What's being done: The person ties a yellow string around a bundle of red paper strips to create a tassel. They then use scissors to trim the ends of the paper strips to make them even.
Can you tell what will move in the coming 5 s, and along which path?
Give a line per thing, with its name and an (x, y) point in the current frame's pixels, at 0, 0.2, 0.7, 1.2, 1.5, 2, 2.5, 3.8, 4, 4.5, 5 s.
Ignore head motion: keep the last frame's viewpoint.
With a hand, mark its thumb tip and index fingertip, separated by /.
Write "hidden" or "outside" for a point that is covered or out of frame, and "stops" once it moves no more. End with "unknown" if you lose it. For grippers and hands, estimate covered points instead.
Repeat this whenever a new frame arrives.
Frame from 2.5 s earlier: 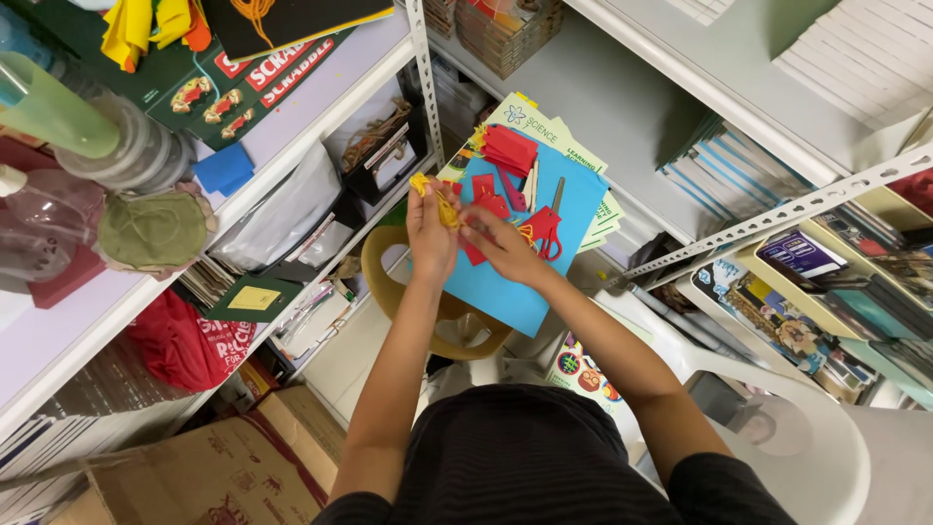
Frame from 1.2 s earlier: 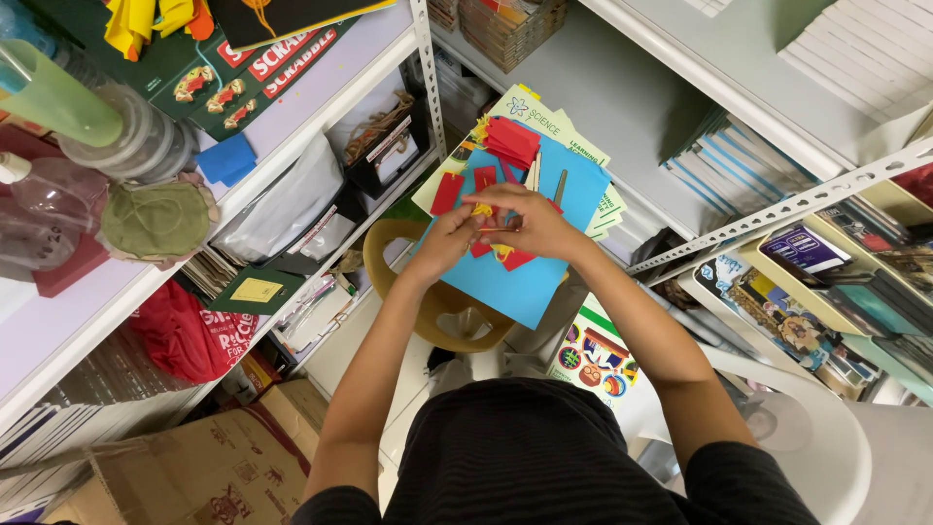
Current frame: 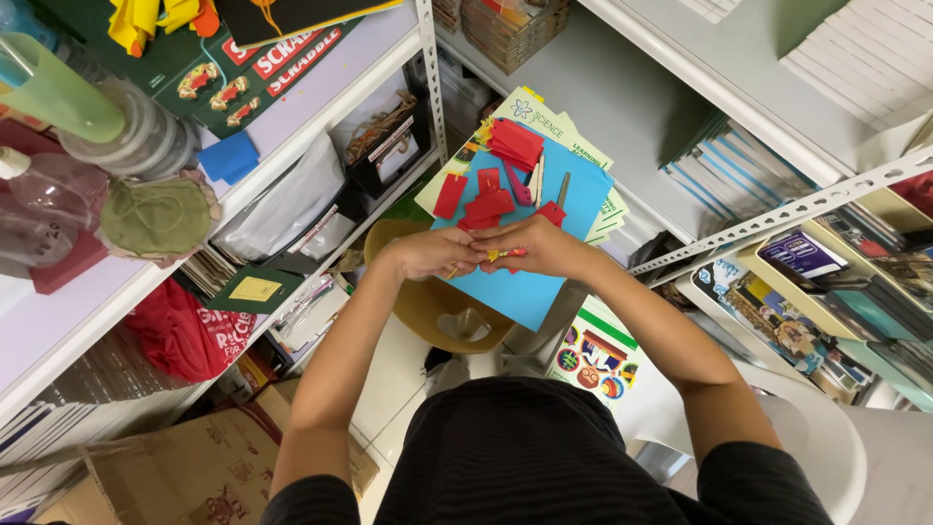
yellow paper bundle: (493, 255) (487, 260) (480, 230) (487, 227) (490, 244) (481, 219) (470, 193) (468, 177) (469, 179) (428, 172) (371, 155)
yellow string: (507, 254) (496, 261) (508, 252) (512, 236) (515, 242) (519, 241) (489, 198) (482, 202) (481, 211) (458, 198) (496, 203)
left hand: (485, 256)/(488, 272) (483, 251)/(485, 261) (467, 231)/(477, 223) (476, 219)/(488, 191) (499, 233)/(502, 234) (493, 227)/(493, 247) (469, 199)/(482, 210) (472, 188)/(482, 183) (473, 187)/(482, 182) (431, 177)/(445, 177) (377, 161)/(389, 165)
right hand: (498, 265)/(477, 246) (499, 262)/(482, 244) (511, 229)/(503, 221) (514, 226)/(506, 217) (510, 231)/(500, 221) (508, 229)/(500, 217) (502, 194)/(501, 189) (480, 214)/(496, 153) (480, 209)/(479, 175) (484, 214)/(476, 198) (524, 206)/(515, 197)

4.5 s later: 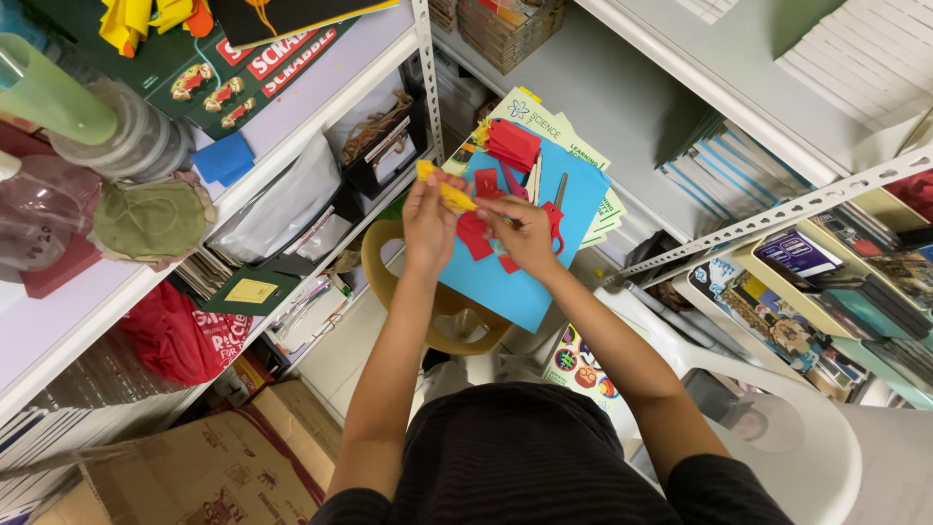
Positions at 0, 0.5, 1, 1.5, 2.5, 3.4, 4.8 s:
yellow paper bundle: (427, 172) (369, 155) (413, 180) (442, 184) (482, 214) hidden (466, 200)
yellow string: (456, 198) (495, 204) (541, 218) (499, 213) (497, 210) (559, 264) (556, 249)
left hand: (429, 178)/(443, 177) (376, 161)/(388, 165) (419, 186)/(430, 192) (444, 190)/(455, 200) (479, 223)/(487, 231) (482, 226)/(493, 235) (467, 206)/(478, 215)
right hand: (482, 215)/(475, 199) (522, 207)/(514, 198) (472, 239)/(464, 210) (484, 222)/(482, 226) (503, 202)/(493, 201) (495, 235)/(475, 217) (483, 210)/(484, 199)

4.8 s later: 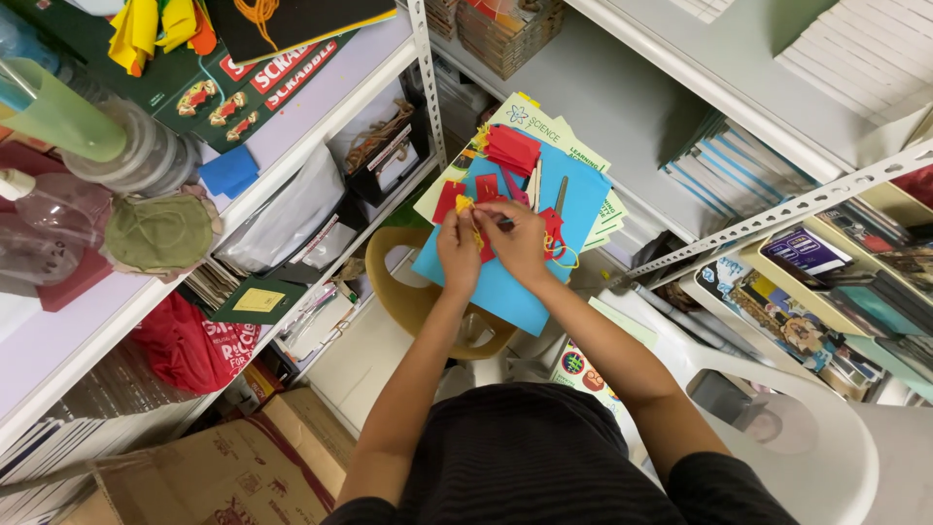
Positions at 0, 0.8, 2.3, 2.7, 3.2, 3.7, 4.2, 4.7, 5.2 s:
yellow paper bundle: (464, 204) (417, 189) (476, 210) (491, 219) (490, 222) (471, 203) (475, 200) (477, 202) (443, 196)
yellow string: (554, 251) (478, 229) (497, 235) (522, 240) (524, 236) (484, 204) (491, 200) (492, 202) (467, 225)
left hand: (465, 210)/(477, 219) (422, 191)/(432, 201) (475, 213)/(484, 224) (493, 226)/(494, 238) (491, 229)/(499, 239) (473, 208)/(481, 217) (479, 204)/(488, 218) (481, 206)/(488, 218) (448, 198)/(460, 201)
right hand: (480, 214)/(480, 203) (500, 236)/(492, 226) (504, 225)/(516, 231) (500, 228)/(512, 224) (506, 222)/(510, 217) (495, 213)/(493, 206) (490, 223)/(493, 209) (497, 234)/(491, 210) (492, 230)/(487, 215)

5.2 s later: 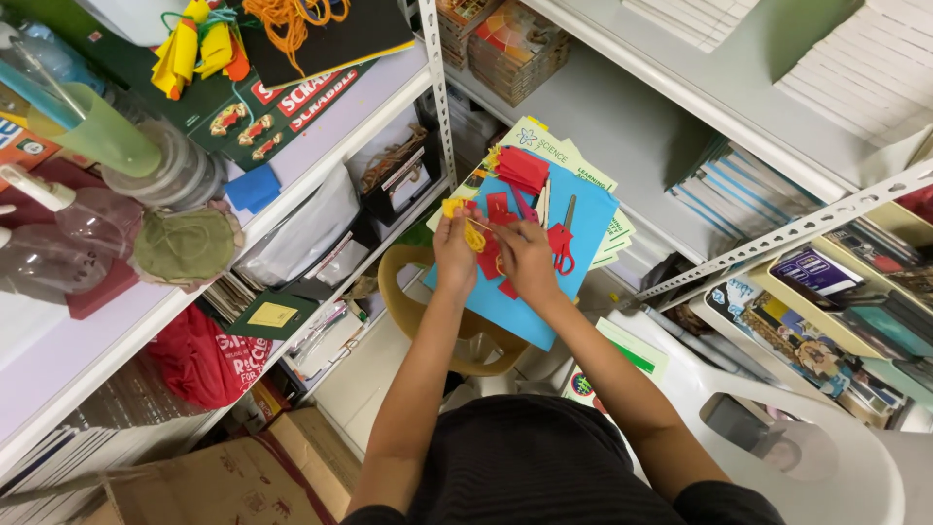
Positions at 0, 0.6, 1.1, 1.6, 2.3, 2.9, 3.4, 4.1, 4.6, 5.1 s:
yellow paper bundle: (452, 209) (401, 200) (386, 211) (461, 209) (463, 200) (500, 222) (503, 232) (492, 270) (483, 243) (474, 216)
yellow string: (474, 236) (480, 230) (518, 237) (555, 249) (495, 246) (513, 230) (516, 235) (504, 257) (507, 245) (494, 219)
left hand: (457, 211)/(467, 214) (407, 200)/(417, 209) (391, 212)/(401, 218) (465, 213)/(476, 219) (467, 203)/(473, 217) (501, 229)/(508, 236) (505, 237)/(506, 253) (505, 251)/(515, 257) (506, 248)/(512, 259) (477, 221)/(486, 233)
right hand: (499, 241)/(493, 226) (535, 238)/(533, 224) (608, 212)/(602, 206) (496, 243)/(489, 224) (513, 245)/(511, 253) (512, 232)/(519, 238) (514, 229)/(518, 234) (516, 255)/(506, 241) (518, 249)/(509, 240) (510, 229)/(508, 223)

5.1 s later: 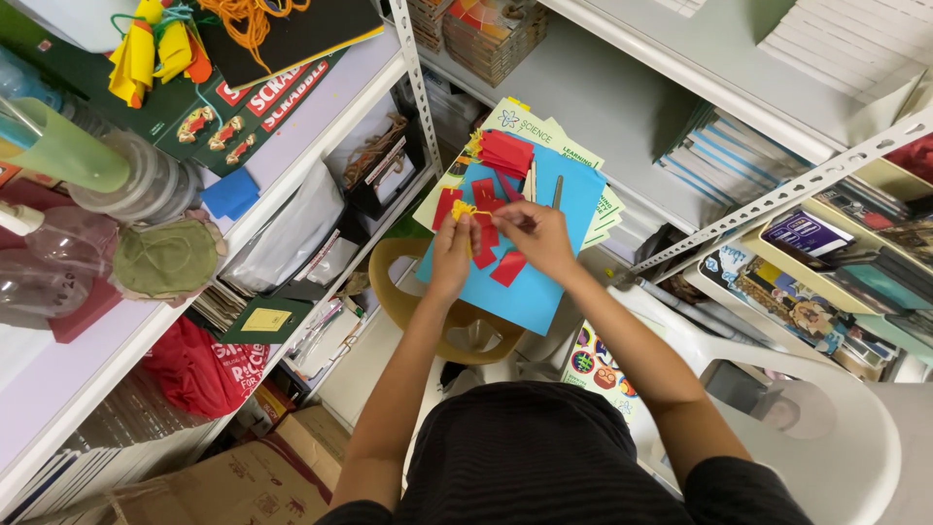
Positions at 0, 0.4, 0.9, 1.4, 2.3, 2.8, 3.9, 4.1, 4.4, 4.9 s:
yellow paper bundle: (461, 211) (467, 211) (469, 214) (442, 207) (435, 205) (425, 208) (439, 221) (457, 225) (470, 227) (475, 229)
yellow string: (481, 213) (479, 211) (479, 209) (468, 229) (466, 223) (444, 219) (476, 246) (477, 242) (495, 232) (500, 224)
left hand: (463, 216)/(474, 228) (472, 215)/(480, 222) (474, 219)/(488, 221) (448, 209)/(457, 203) (444, 207)/(453, 199) (432, 210)/(442, 205) (440, 227)/(449, 232) (461, 230)/(468, 237) (474, 233)/(480, 238) (483, 249)/(487, 244)
right hand: (498, 222)/(496, 216) (486, 218)/(488, 207) (487, 231)/(478, 206) (492, 236)/(487, 220) (455, 237)/(461, 191) (462, 239)/(453, 224) (481, 235)/(486, 245) (481, 239)/(488, 241) (486, 243)/(488, 237) (517, 218)/(519, 215)

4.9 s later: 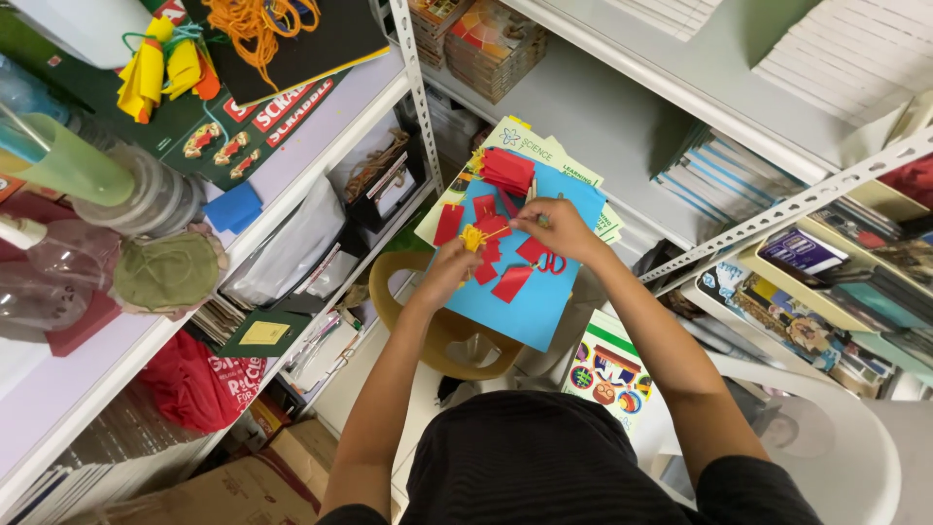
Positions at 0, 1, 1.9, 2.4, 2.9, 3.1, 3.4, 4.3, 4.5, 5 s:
yellow paper bundle: (472, 238) (477, 241) (452, 230) (427, 226) (428, 228) (420, 228) (410, 227) (390, 228) (407, 224) (411, 223)
yellow string: (497, 232) (490, 240) (474, 258) (455, 245) (452, 249) (455, 254) (449, 255) (450, 252) (436, 246) (457, 257)
left hand: (480, 256)/(484, 252) (481, 244)/(486, 257) (460, 226)/(482, 226) (433, 221)/(445, 230) (434, 223)/(446, 233) (426, 221)/(438, 233) (415, 220)/(429, 234) (395, 219)/(410, 230) (412, 218)/(425, 228) (417, 217)/(431, 231)
right hand: (514, 226)/(516, 223) (500, 237)/(496, 234) (478, 250)/(475, 233) (481, 256)/(485, 229) (468, 261)/(466, 252) (465, 260)/(464, 251) (464, 253)/(457, 228) (477, 250)/(464, 218) (454, 252)/(448, 236) (471, 253)/(481, 261)

